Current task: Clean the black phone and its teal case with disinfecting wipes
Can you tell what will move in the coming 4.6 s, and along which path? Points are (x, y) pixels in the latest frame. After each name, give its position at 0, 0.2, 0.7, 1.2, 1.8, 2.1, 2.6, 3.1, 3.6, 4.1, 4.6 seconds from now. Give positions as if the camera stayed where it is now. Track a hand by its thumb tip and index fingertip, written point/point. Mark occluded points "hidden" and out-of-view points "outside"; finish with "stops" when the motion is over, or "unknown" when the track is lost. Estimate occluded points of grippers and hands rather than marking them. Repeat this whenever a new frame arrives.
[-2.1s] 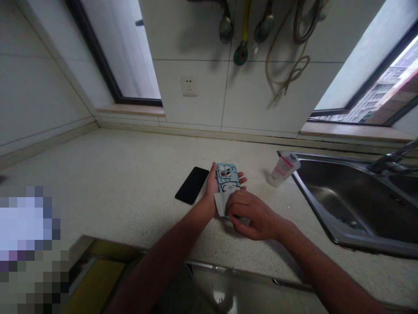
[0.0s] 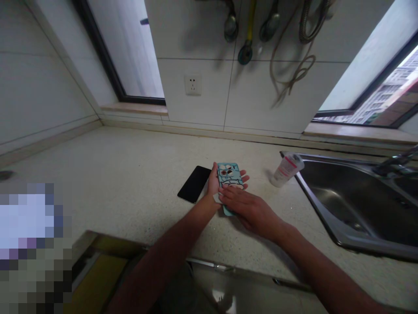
teal cartoon phone case: (231, 183) (230, 185) (228, 189) (245, 187) (255, 192) stops
black phone with white back: (194, 184) (194, 184) (194, 184) (194, 184) (198, 177) (199, 184) (211, 186) (220, 188) (226, 190) (230, 196) (222, 185)
white disinfecting wipe: (218, 198) (213, 215) (245, 186) hidden hidden hidden (242, 210) (245, 215) (250, 194) (233, 180) (215, 204)
left hand: (217, 164)/(239, 166) (212, 163)/(234, 164) (218, 160)/(235, 166) (233, 163)/(233, 167) (210, 181)/(201, 173) (207, 183)/(195, 177) (226, 179)/(214, 175) (215, 168)/(230, 176) (207, 165)/(233, 173) (214, 167)/(240, 175) (204, 166)/(228, 169)
right hand: (236, 208)/(218, 199) (233, 221)/(212, 217) (249, 185)/(240, 181) (248, 185)/(248, 190) (259, 185)/(260, 188) (251, 185)/(252, 187) (231, 196)/(228, 194) (232, 193)/(228, 198) (246, 177)/(241, 184) (243, 185)/(232, 174) (224, 217)/(208, 213)

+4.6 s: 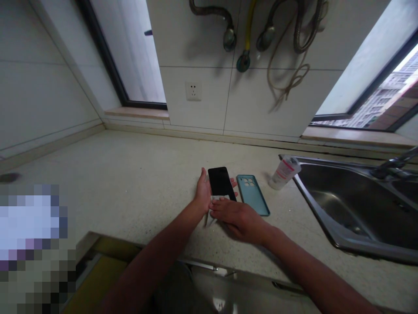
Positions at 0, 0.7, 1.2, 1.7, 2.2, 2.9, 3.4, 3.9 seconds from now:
black phone with white back: (221, 188) (230, 202) (224, 188) (228, 201) (219, 184) (217, 184) (216, 181) (210, 180)
white disinfecting wipe: (215, 206) (222, 178) (217, 203) (223, 182) (216, 209) (228, 193) (229, 190) (220, 194)
left hand: (204, 169)/(227, 172) (214, 170)/(239, 179) (206, 168)/(233, 174) (212, 169)/(237, 176) (200, 167)/(224, 168) (200, 166)/(220, 164) (202, 164)/(215, 163) (218, 169)/(217, 175)
right hand: (224, 219)/(207, 215) (223, 201)/(222, 179) (219, 219)/(208, 211) (225, 201)/(224, 179) (220, 222)/(210, 215) (231, 194)/(229, 183) (230, 192)/(229, 197) (225, 201)/(216, 193)

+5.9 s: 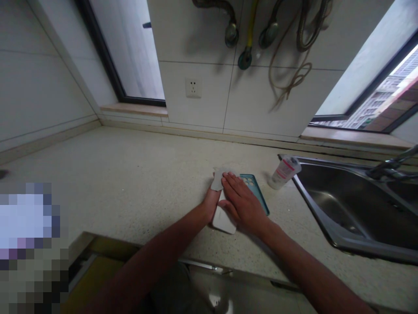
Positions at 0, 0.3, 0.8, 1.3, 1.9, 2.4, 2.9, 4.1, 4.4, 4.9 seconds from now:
black phone with white back: (225, 207) (225, 202) (219, 192) (218, 187) (221, 194) (217, 186) (212, 185) (213, 189) stops
white disinfecting wipe: (220, 179) (227, 176) (221, 183) (213, 207) (223, 179) (210, 210) (218, 199) stops
left hand: (221, 176)/(240, 179) (218, 172)/(239, 181) (207, 168)/(231, 173) (203, 167)/(227, 168) (212, 168)/(234, 172) (203, 166)/(224, 166) (198, 169)/(215, 167) (199, 172)/(214, 175) stops
right hand: (220, 202)/(220, 179) (230, 191)/(230, 175) (224, 202)/(220, 188) (220, 217)/(212, 211) (227, 199)/(223, 181) (219, 222)/(208, 218) (229, 209)/(220, 208) (227, 209)/(220, 209) (229, 207)/(223, 206) (225, 209)/(220, 209)

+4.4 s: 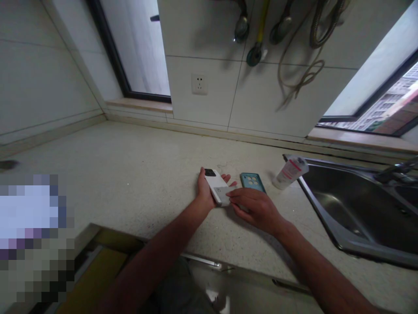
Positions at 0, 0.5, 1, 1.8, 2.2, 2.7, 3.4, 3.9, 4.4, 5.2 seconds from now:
black phone with white back: (217, 186) (216, 186) (216, 185) (230, 194) (232, 197) (231, 204) (222, 185) (217, 183) (219, 182) (228, 192)
white disinfecting wipe: (224, 195) (222, 197) (223, 200) (235, 179) (236, 179) (232, 172) (222, 198) (227, 194) (234, 190) (239, 188)
left hand: (203, 169)/(218, 172) (203, 168)/(218, 172) (203, 168)/(219, 171) (221, 168)/(239, 175) (223, 169)/(244, 176) (220, 170)/(245, 178) (205, 164)/(228, 168) (201, 165)/(219, 165) (201, 163)/(220, 163) (217, 166)/(238, 174)
right hand: (234, 205)/(228, 204) (230, 206)/(225, 207) (229, 207)/(224, 207) (240, 186)/(240, 171) (239, 185)/(239, 169) (231, 195)/(222, 183) (224, 220)/(215, 220) (235, 207)/(226, 208) (244, 194)/(237, 193) (239, 186)/(241, 182)

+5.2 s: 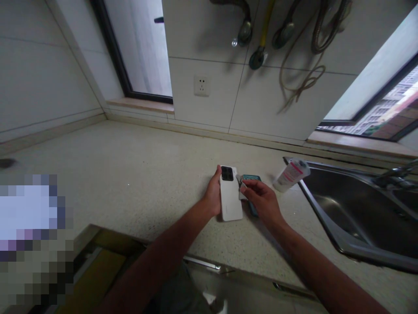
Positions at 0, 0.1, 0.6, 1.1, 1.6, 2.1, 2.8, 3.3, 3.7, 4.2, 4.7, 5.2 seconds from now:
teal cartoon phone case: (253, 185) (253, 185) (253, 185) (253, 185) (253, 185) (253, 185) (245, 201) (236, 199) (237, 194) (239, 192) (231, 193) (229, 193)
black phone with white back: (230, 194) (231, 195) (225, 188) (223, 188) (220, 188) (218, 191) (220, 194) (219, 192) (220, 191) (226, 192) stops
white disinfecting wipe: (243, 190) (244, 185) (244, 182) (250, 217) (279, 188) (284, 209) (289, 210) stops
left hand: (219, 167)/(240, 176) (221, 168)/(241, 177) (219, 167)/(229, 174) unknown
right hand: (242, 187)/(243, 184) (243, 186)/(244, 182) (251, 182)/(253, 179) (237, 196)/(228, 192) (273, 175)/(272, 173) (273, 186)/(273, 190) (248, 195)/(245, 184) (234, 196)/(239, 184) (233, 197)/(234, 185) (228, 202)/(229, 184) stops

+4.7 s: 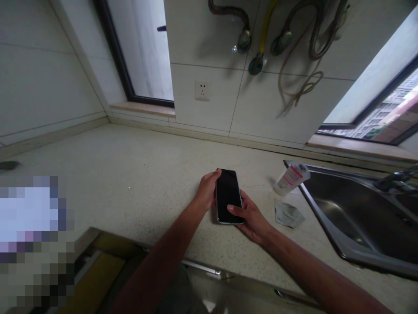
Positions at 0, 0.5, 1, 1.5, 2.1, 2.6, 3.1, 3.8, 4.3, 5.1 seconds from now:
teal cartoon phone case: (230, 197) (227, 197) (223, 187) (226, 185) (219, 193) (217, 199) (216, 203) stops
black phone with white back: (229, 196) (227, 196) (223, 186) (225, 183) (219, 191) (217, 197) (216, 201) stops
left hand: (224, 169)/(223, 177) (224, 172)/(221, 176) (211, 166)/(210, 170) (210, 165)/(211, 167) (220, 170)/(205, 167) (232, 190)/(214, 169) (227, 194)/(217, 174) (220, 177)/(218, 174) (200, 191)/(197, 196) (229, 197)/(213, 186)
right hand: (228, 207)/(229, 190) (228, 206)/(228, 190) (228, 208)/(225, 195) (228, 206)/(229, 195) (232, 202)/(228, 206) (224, 214)/(229, 218) (232, 205)/(231, 212) (242, 193)/(246, 205) (243, 187)/(252, 202) (236, 195)/(239, 207)

